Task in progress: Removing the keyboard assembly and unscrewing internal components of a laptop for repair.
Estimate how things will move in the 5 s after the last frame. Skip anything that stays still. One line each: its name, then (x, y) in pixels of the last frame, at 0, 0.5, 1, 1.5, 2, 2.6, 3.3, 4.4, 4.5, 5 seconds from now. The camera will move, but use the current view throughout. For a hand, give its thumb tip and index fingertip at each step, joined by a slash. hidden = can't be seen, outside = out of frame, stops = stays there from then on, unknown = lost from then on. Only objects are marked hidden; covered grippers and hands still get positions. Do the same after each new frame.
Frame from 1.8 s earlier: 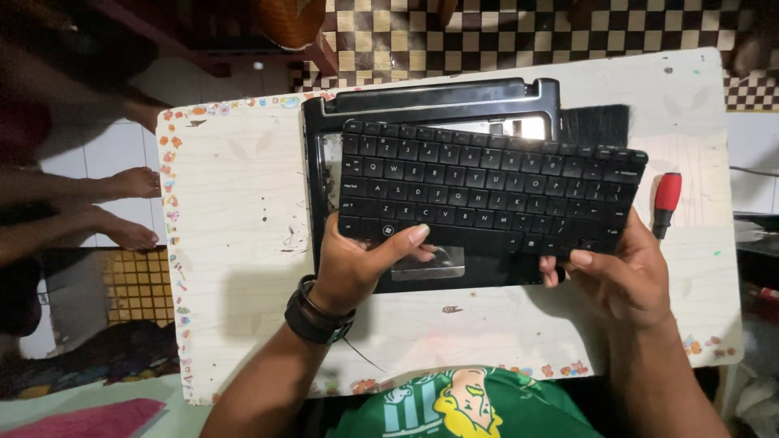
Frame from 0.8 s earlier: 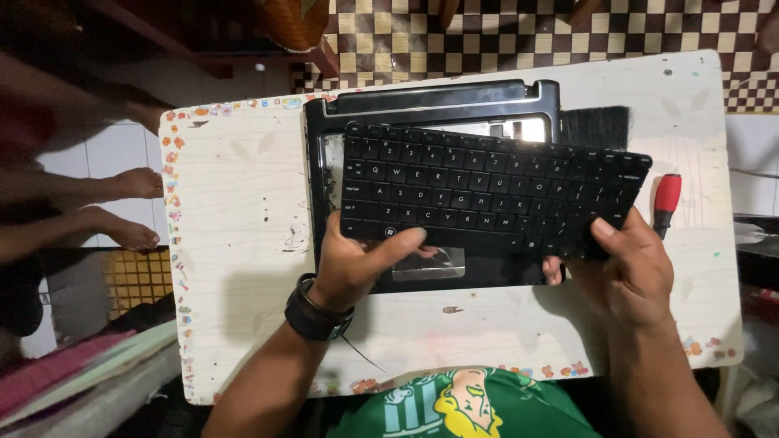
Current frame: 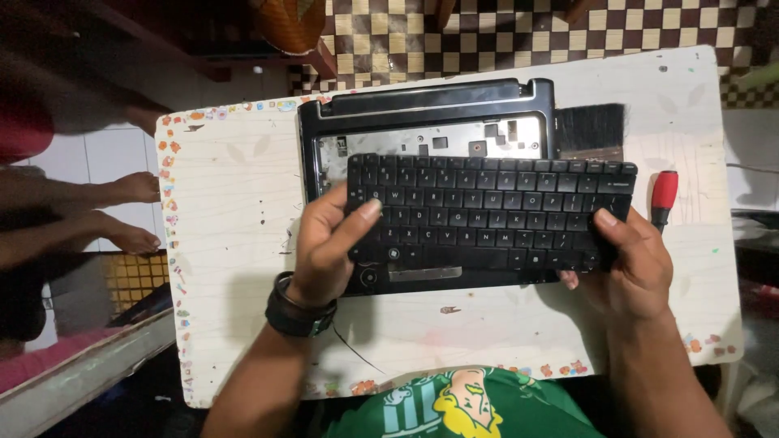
black laptop keyboard: (489, 214) (485, 218) (482, 223) (482, 223) (483, 224) (486, 222) (468, 206) (465, 180) (471, 187) (463, 185)
red-handled screwdriver: (660, 215) (660, 215) (660, 215) (660, 215) (660, 215) (660, 215) (660, 215) (527, 276) (517, 270) (514, 274)
left hand: (374, 209)/(365, 229) (381, 206)/(386, 201) (386, 208)/(391, 203) (386, 207)/(391, 189) (384, 207)/(389, 199) (393, 214)/(394, 184) (370, 211)/(380, 182) (355, 191)/(384, 174) (357, 196)/(381, 181) (357, 194)/(379, 179)
right hand: (601, 214)/(573, 213) (609, 208)/(577, 231) (598, 204)/(578, 196) (597, 205)/(577, 200) (597, 205)/(580, 194) (597, 206)/(583, 199) (615, 217)/(588, 209) (513, 294)/(530, 274) (506, 286)/(516, 271) (503, 288)/(517, 275)

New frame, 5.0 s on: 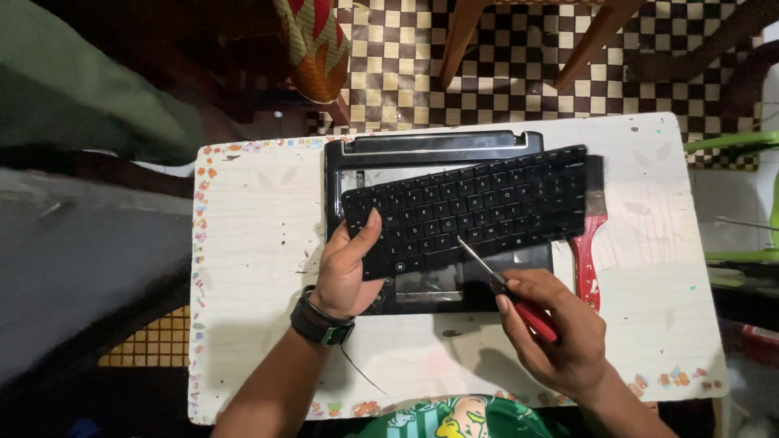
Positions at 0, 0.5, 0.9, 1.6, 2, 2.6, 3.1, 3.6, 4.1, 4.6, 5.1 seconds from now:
black laptop keyboard: (467, 212) (470, 216) (472, 224) (492, 241) (485, 249) (479, 250) (479, 251) (482, 246) (490, 243) (493, 237) (493, 235)
red-handled screwdriver: (511, 292) (496, 296) (514, 278) (674, 204) (609, 199) (586, 197) (583, 200) (579, 200) (576, 201) stops
left hand: (376, 216)/(396, 204) (383, 220)/(398, 210) (389, 222)/(400, 210) (392, 229)/(408, 223) (380, 219)/(395, 232) (378, 218)/(357, 253) (396, 227)/(394, 240) (420, 233)/(387, 194) (431, 228)/(406, 191) (434, 219)/(413, 186) (435, 218)/(415, 185)
right hand: (502, 303)/(514, 291) (489, 308)/(497, 294) (507, 293)/(517, 276) (636, 214)/(638, 198) (606, 218)/(599, 229) (592, 223)/(581, 226) (584, 219)/(577, 226) (581, 215)/(589, 236) (579, 213)/(589, 236) (568, 224)/(583, 239) (557, 225)/(581, 238)

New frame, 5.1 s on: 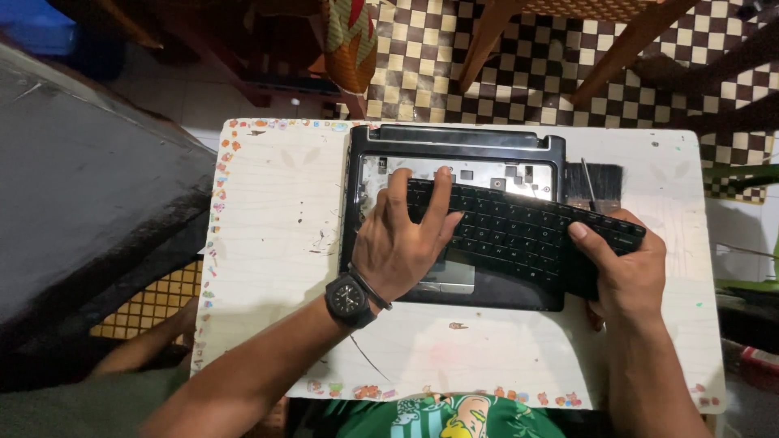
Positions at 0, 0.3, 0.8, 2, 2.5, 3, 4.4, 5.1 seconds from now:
black laptop keyboard: (514, 231) (512, 230) (512, 229) (508, 249) (507, 250) (507, 253) (503, 247) (515, 226)
red-handled screwdriver: (593, 206) (594, 204) (594, 205) hidden hidden hidden (581, 214) (591, 185)
left hand: (458, 209)/(446, 172) (460, 207)/(447, 171) (463, 201)/(444, 168) (482, 238)/(469, 199) (484, 243)/(471, 196) (498, 240)/(476, 208) (492, 239)/(466, 214) (434, 209)/(433, 193)
right hand: (577, 227)/(600, 243) (573, 229)/(600, 244) (573, 234)/(596, 242) (606, 230)/(601, 242) (608, 230)/(600, 243) (607, 225)/(591, 233) (575, 245)/(581, 251) (603, 227)/(605, 235)

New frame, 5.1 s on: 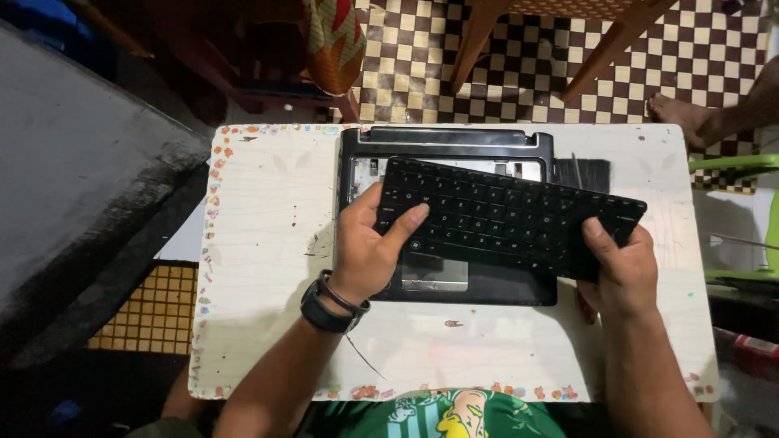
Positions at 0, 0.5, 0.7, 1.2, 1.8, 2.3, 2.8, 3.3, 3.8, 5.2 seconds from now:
black laptop keyboard: (504, 223) (500, 230) (496, 213) (505, 208) (492, 207) (490, 212) (495, 209) (425, 180) (263, 207) (273, 207)
red-handled screwdriver: (578, 180) hidden hidden hidden hidden hidden hidden (571, 236) (561, 253) (580, 243)
left hand: (422, 208)/(421, 192) (424, 224)/(424, 210) (413, 218)/(414, 200) (430, 236)/(428, 215) (457, 250)/(458, 252) (452, 255)/(454, 257) (437, 267)/(439, 244) (306, 196)/(316, 164) (223, 263)/(200, 245) (370, 292)/(359, 257)
right hand: (591, 221)/(593, 229) (596, 228)/(580, 223) (581, 230)/(580, 228) (576, 231)/(588, 214) (549, 256)/(555, 250) (555, 254)/(556, 245) (590, 229)/(560, 227) (601, 233)/(555, 241) (560, 240)/(534, 247) (538, 264)/(554, 239)

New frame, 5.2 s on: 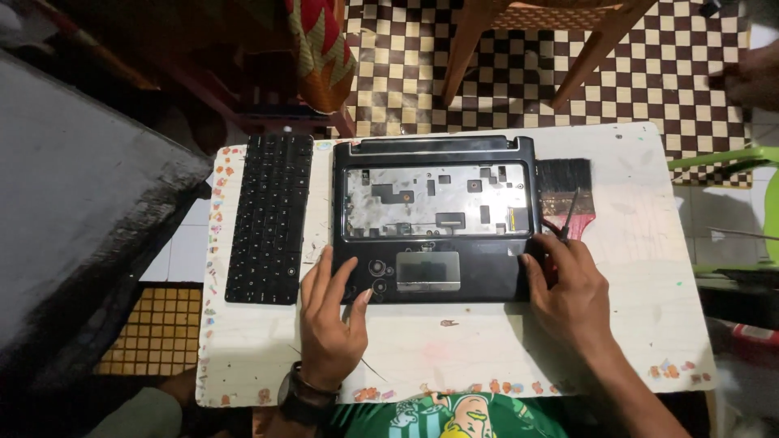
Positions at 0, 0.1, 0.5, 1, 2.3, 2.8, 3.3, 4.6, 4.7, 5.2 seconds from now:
red-handled screwdriver: (562, 237) (564, 240) (569, 247) (573, 247) (559, 128) (554, 127) (592, 131) (542, 166) (513, 169) (478, 174)
black laptop base: (436, 218) (437, 218) (435, 220) (438, 223) (460, 225) stops
left hand: (364, 293)/(353, 261) (364, 292)/(356, 263) (362, 300)/(363, 276) (363, 308)/(368, 289) (411, 311)/(362, 265) stops
right hand: (525, 260)/(538, 235) (527, 262)/(538, 241) (536, 264)/(540, 247) (543, 269)/(546, 250) (525, 147)/(539, 154) (524, 143)/(536, 146) (584, 140)/(579, 164) (542, 166)/(534, 144) (512, 175)/(502, 164) (474, 185)/(470, 173)

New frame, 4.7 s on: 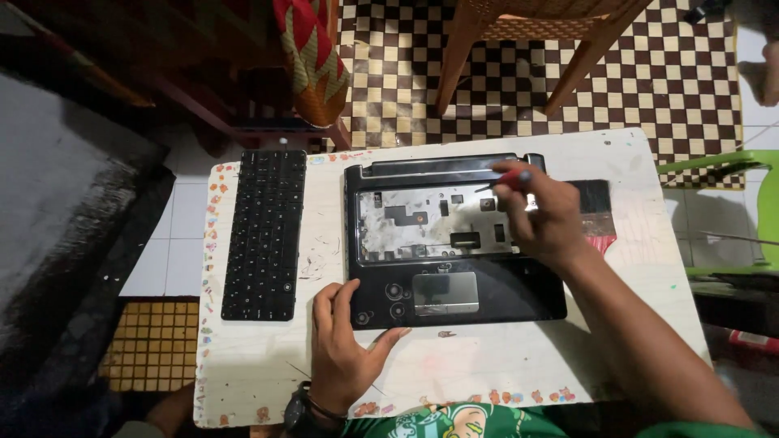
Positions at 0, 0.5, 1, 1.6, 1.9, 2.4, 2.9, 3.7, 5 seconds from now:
red-handled screwdriver: (505, 181) (470, 187) (476, 187) (456, 203) (408, 212) (395, 208) (389, 207) (390, 248) (390, 233)
right hand: (504, 188)/(494, 176) (466, 198)/(463, 186) (472, 195)/(470, 180) (452, 217)/(445, 195) (409, 225)/(399, 202) (393, 220)/(383, 196) (387, 216)/(375, 203) (387, 262)/(374, 242) (385, 237)/(378, 234)

